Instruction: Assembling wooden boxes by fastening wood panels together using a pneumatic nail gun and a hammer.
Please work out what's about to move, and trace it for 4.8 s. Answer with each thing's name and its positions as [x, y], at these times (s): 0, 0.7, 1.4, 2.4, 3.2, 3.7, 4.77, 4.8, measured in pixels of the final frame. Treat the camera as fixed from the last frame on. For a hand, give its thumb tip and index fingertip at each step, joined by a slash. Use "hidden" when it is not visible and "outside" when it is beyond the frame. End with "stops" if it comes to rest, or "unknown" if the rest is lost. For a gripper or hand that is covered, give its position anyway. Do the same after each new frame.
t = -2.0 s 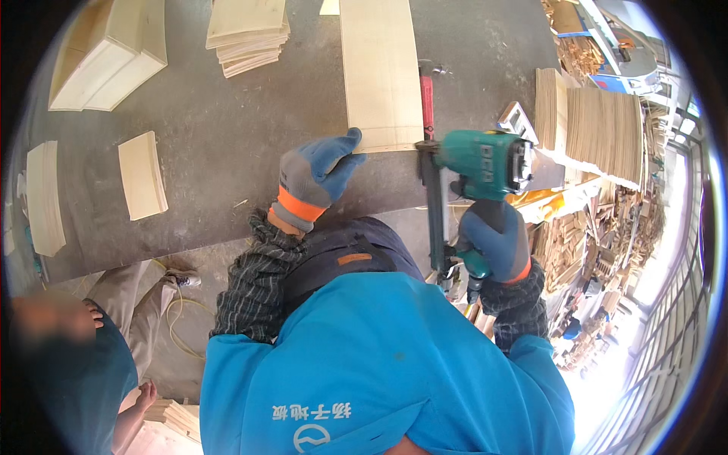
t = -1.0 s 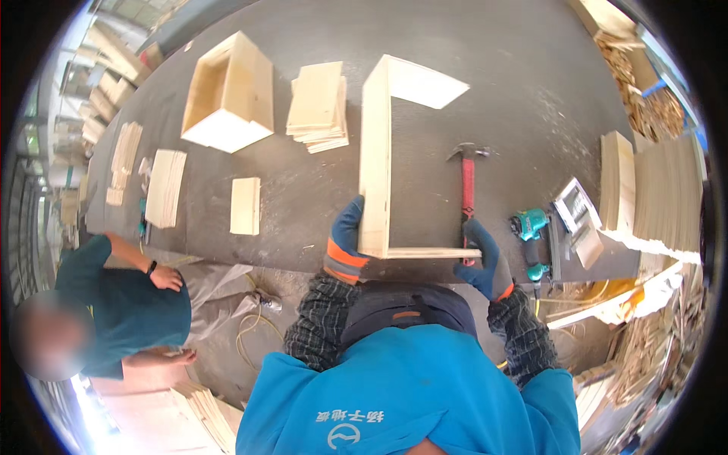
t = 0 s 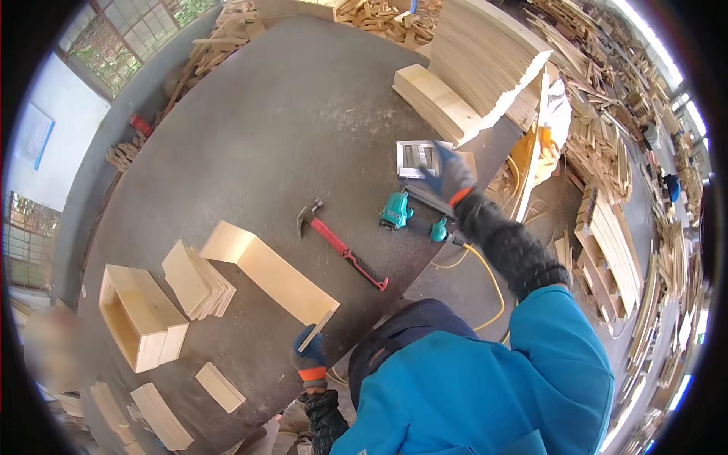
wooden box frame: [279, 279] [260, 266] [260, 266] [260, 266] hidden hidden hidden hidden
long wooden side panel with a knot: [440, 100] [435, 101] [238, 252] [267, 258] [265, 260] [265, 265] [271, 267] [271, 267]
left hand: [316, 334]/[308, 327] [306, 338]/[290, 330] [288, 289]/[266, 268] [266, 295]/[254, 275] [274, 296]/[261, 278] [306, 330]/[285, 314] [306, 327]/[295, 320] [305, 327]/[295, 320]
right hand: [420, 172]/[436, 148] [465, 120]/[470, 116] [330, 305]/[316, 287] [334, 295]/[320, 267] [336, 290]/[316, 280] [338, 288]/[314, 281] [349, 291]/[324, 285] [349, 291]/[325, 285]

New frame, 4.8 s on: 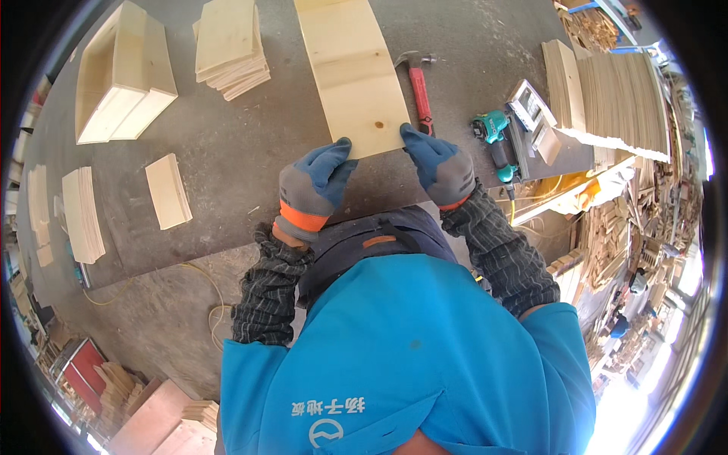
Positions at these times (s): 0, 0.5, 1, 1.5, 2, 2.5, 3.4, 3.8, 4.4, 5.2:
teal pneumatic nail gun: [498, 141] [498, 141] [498, 141] [498, 141] [494, 136] [519, 169] [472, 182] [484, 185] [429, 188] [425, 187]
long wooden side panel with a knot: [351, 74] [352, 74] [351, 72] [353, 75] [353, 82] [356, 81] [361, 84] [363, 82] stops
left hand: [352, 162]/[347, 147] [353, 165]/[350, 150] [365, 164]/[354, 145] [367, 163]/[352, 144] [365, 164]/[351, 146] [374, 162]/[358, 145] [379, 162]/[364, 144] [379, 163]/[363, 146] [366, 168]/[367, 142] [367, 166]/[369, 141]
right hand: [424, 158]/[408, 133] [422, 157]/[409, 132] [422, 160]/[407, 132] [458, 153]/[460, 128] [491, 155]/[510, 134] [515, 205]/[512, 208] [462, 224]/[465, 227] [478, 229]/[466, 210] [427, 237]/[434, 234] [421, 234]/[425, 230]

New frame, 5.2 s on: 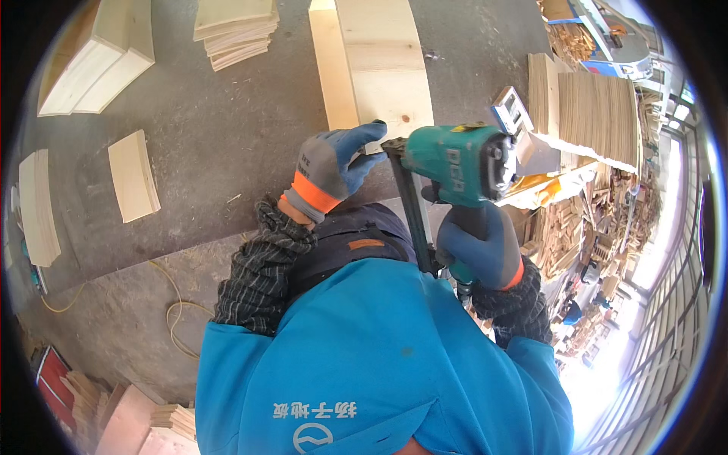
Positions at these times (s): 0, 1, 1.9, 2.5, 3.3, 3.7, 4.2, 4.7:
teal pneumatic nail gun: [453, 185] [474, 184] [477, 183] [486, 149] stops
wooden box frame: [333, 71] [333, 68] [334, 66] [374, 54] [345, 140] [364, 150] [404, 94] [390, 72]
long wooden side panel with a knot: [387, 66] [386, 68] [384, 69] [376, 48] [348, 136] [365, 147] [413, 88] [392, 68]
left hand: [376, 156]/[384, 132] [383, 153]/[381, 131] [382, 154]/[380, 131] [357, 116]/[324, 87] [229, 204]/[208, 188] [258, 191]/[237, 174] [374, 11]/outside [379, 179]/[370, 133]
right hand: [446, 230]/[444, 226] [464, 226]/[459, 215] [477, 220]/[460, 192] [483, 167]/[494, 149] [426, 83]/[427, 62] [447, 132]/[440, 115] [450, 167]/[444, 159] [395, 181]/[392, 166]

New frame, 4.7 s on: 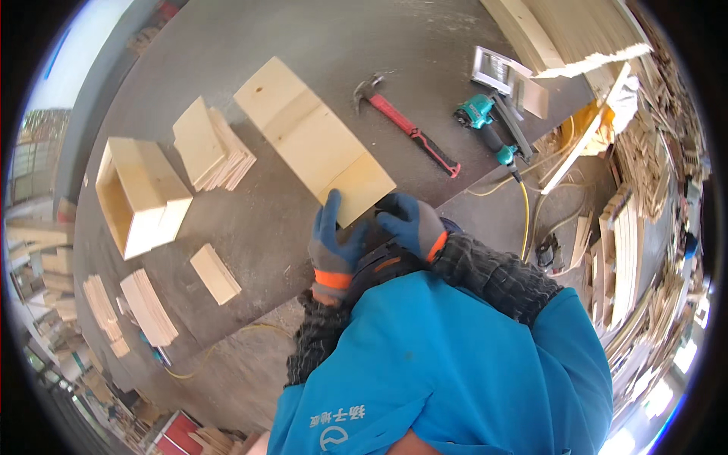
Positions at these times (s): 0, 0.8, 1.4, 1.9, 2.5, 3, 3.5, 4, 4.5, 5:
teal pneumatic nail gun: [489, 125] [489, 125] [489, 125] [489, 125] [489, 125] [489, 115] [463, 159] [423, 158] [422, 158] [412, 169]
wooden box frame: [316, 142] [305, 116] [306, 121] [307, 121] [310, 118] [312, 122] [314, 125] [288, 142] stops
long wooden side panel with a knot: [315, 139] [303, 112] [305, 117] [306, 118] [310, 116] [312, 120] [315, 122] [317, 122] [319, 122] [320, 116]
left hand: [366, 223]/[337, 192] [344, 187]/[323, 159] [340, 185]/[326, 165] [343, 188]/[329, 163] [344, 190]/[329, 165] [343, 189]/[329, 166] [344, 186]/[330, 163] [347, 186]/[335, 162] stops
right hand: [384, 217]/[385, 201] [387, 155]/[375, 139] [389, 155]/[377, 148] [391, 159]/[378, 145] [461, 125]/[467, 103] [490, 137]/[497, 115] [470, 194]/[469, 192] [436, 193]/[434, 189] [432, 194]/[433, 191] [428, 206]/[423, 193]

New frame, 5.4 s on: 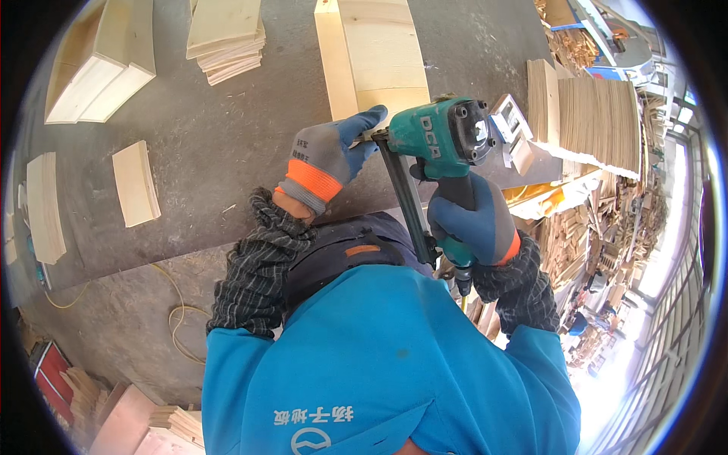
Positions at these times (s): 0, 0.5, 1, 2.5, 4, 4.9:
teal pneumatic nail gun: [438, 165] [451, 170] [462, 166] [485, 154] stops
wooden box frame: [337, 63] [334, 60] [336, 59] hidden [342, 127] [336, 125]
long wooden side panel with a knot: [386, 59] [386, 60] [385, 60] [375, 47] [365, 169] hidden
left hand: [370, 144]/[379, 113] [378, 143]/[381, 112] [377, 143]/[381, 113] [355, 109]/[326, 88] [291, 175]/[258, 157] [63, 235]/[52, 245]
right hand: [436, 207]/[426, 190] [453, 209]/[443, 193] [460, 202]/[446, 189] [478, 173]/[489, 157] [353, 166]/[343, 172] [418, 159]/[419, 172]

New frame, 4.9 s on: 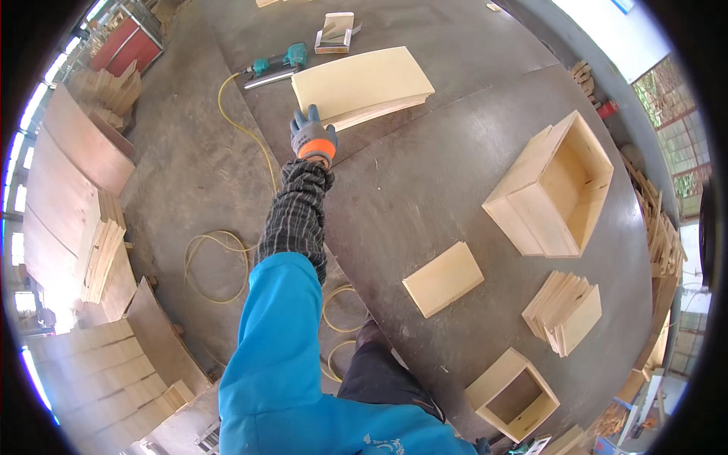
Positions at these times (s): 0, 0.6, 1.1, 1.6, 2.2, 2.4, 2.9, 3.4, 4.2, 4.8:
wide thin plywood sheet: [362, 82] [359, 82] [360, 120] [429, 190] [516, 420] [527, 406] [525, 402] [523, 398] [522, 398] [527, 404]
left hand: [332, 127]/[315, 106] [329, 126]/[320, 115] [314, 157]/[308, 154] [331, 265]/[329, 248] [468, 406]/[466, 392] [480, 388]/[483, 366] [465, 394]/[481, 372] [472, 390]/[486, 375] [470, 386]/[485, 377] [492, 423]/[514, 412]
right hand: [493, 427]/[483, 430] [496, 430]/[486, 434] [479, 448]/[470, 450] [492, 452]/[492, 448] [516, 438]/[523, 430] [526, 430]/[533, 423] [508, 431]/[528, 422] [508, 431]/[527, 421] [506, 431]/[523, 419] [512, 430]/[526, 420]

